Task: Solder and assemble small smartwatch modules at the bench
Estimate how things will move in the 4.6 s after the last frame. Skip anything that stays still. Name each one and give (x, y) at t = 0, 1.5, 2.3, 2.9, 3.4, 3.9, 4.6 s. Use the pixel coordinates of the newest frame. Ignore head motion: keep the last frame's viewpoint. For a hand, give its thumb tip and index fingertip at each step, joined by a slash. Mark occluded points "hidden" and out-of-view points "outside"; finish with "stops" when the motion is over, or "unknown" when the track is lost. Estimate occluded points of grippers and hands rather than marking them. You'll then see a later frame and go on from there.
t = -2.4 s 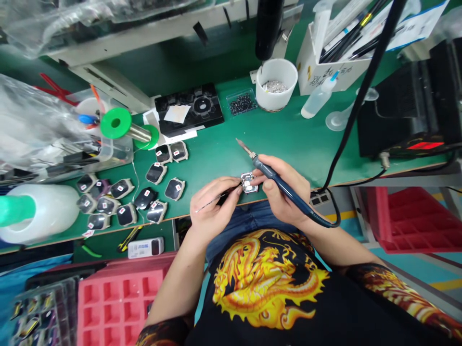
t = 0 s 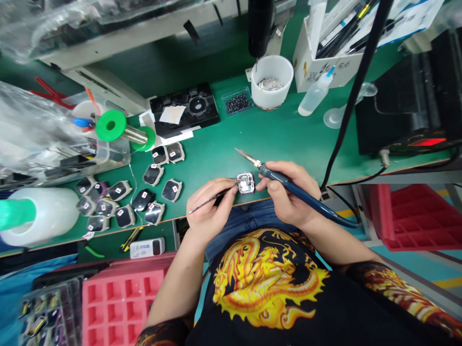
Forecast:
blue soldering iron: (278, 178) (275, 184) (273, 188) stops
black tweezers: (214, 198) (235, 181) (235, 203) (223, 189) (223, 182) stops
left hand: (236, 190)/(238, 187) (238, 183)/(246, 169) (229, 191)/(247, 180) (234, 181)/(237, 176) (235, 183)/(238, 180) (235, 186)/(238, 180) (233, 188)/(240, 188)
right hand: (268, 183)/(266, 166) (260, 185)/(252, 161) (256, 186)/(247, 161) (253, 183)/(248, 160) stops

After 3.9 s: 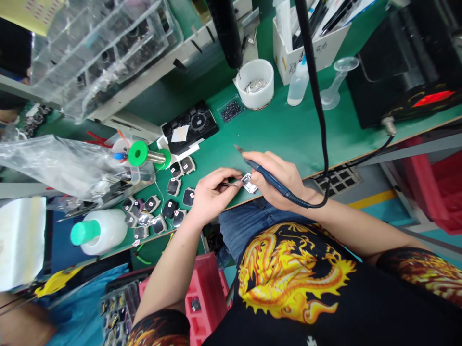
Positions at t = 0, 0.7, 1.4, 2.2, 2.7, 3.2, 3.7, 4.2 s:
blue soldering iron: (269, 178) (269, 178) (269, 177) (271, 166) (264, 171) (266, 172) (266, 172) (288, 184)
black tweezers: (230, 184) (230, 185) (233, 183) (199, 183) (205, 201) (220, 201) (220, 200) (216, 194)
left hand: (240, 183)/(242, 178) (239, 186)/(245, 185) (243, 178)/(244, 179) (212, 184)/(219, 177) (229, 193)/(227, 189) (240, 192)/(237, 186) (239, 190)/(238, 184) (237, 186)/(236, 180)
right hand: (249, 176)/(244, 157) (249, 176)/(243, 158) (249, 174)/(242, 157) (257, 168)/(247, 153) (254, 177)/(243, 160) (253, 177)/(242, 161) (253, 177)/(242, 160) (272, 185)/(262, 184)

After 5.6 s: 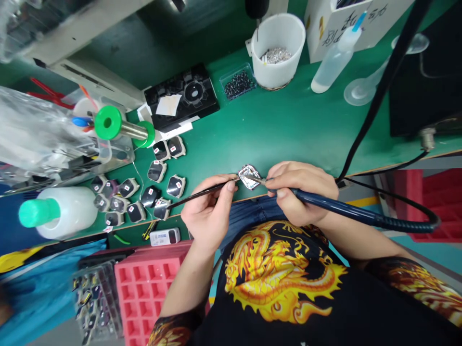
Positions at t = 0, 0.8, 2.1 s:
black tweezers: (204, 193) (227, 205) (221, 203)
left hand: (234, 184)/(231, 179) (242, 189)/(244, 180) (240, 187)/(242, 179)

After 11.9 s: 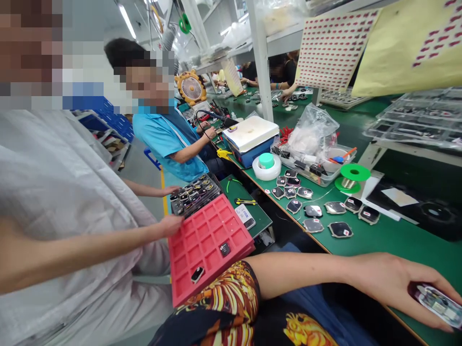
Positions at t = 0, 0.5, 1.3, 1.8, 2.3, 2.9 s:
open silver smartwatch module: (438, 305) (430, 294) (420, 280) (418, 285) (424, 287) (419, 295)

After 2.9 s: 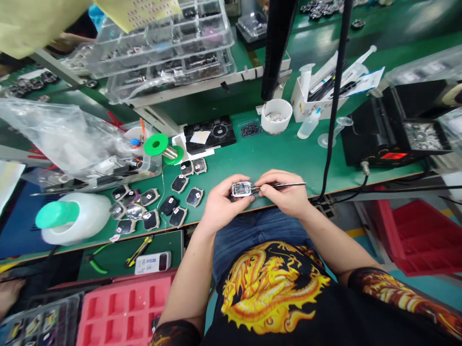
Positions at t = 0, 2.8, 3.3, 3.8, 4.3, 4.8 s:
black tweezers: (279, 185) hidden hidden (280, 172) (273, 176) (279, 168)
left hand: (254, 199)/(248, 181) (260, 198)/(256, 181) (254, 201)/(252, 181) (253, 202)/(257, 187) (253, 197)/(250, 182) (252, 198)/(252, 185)

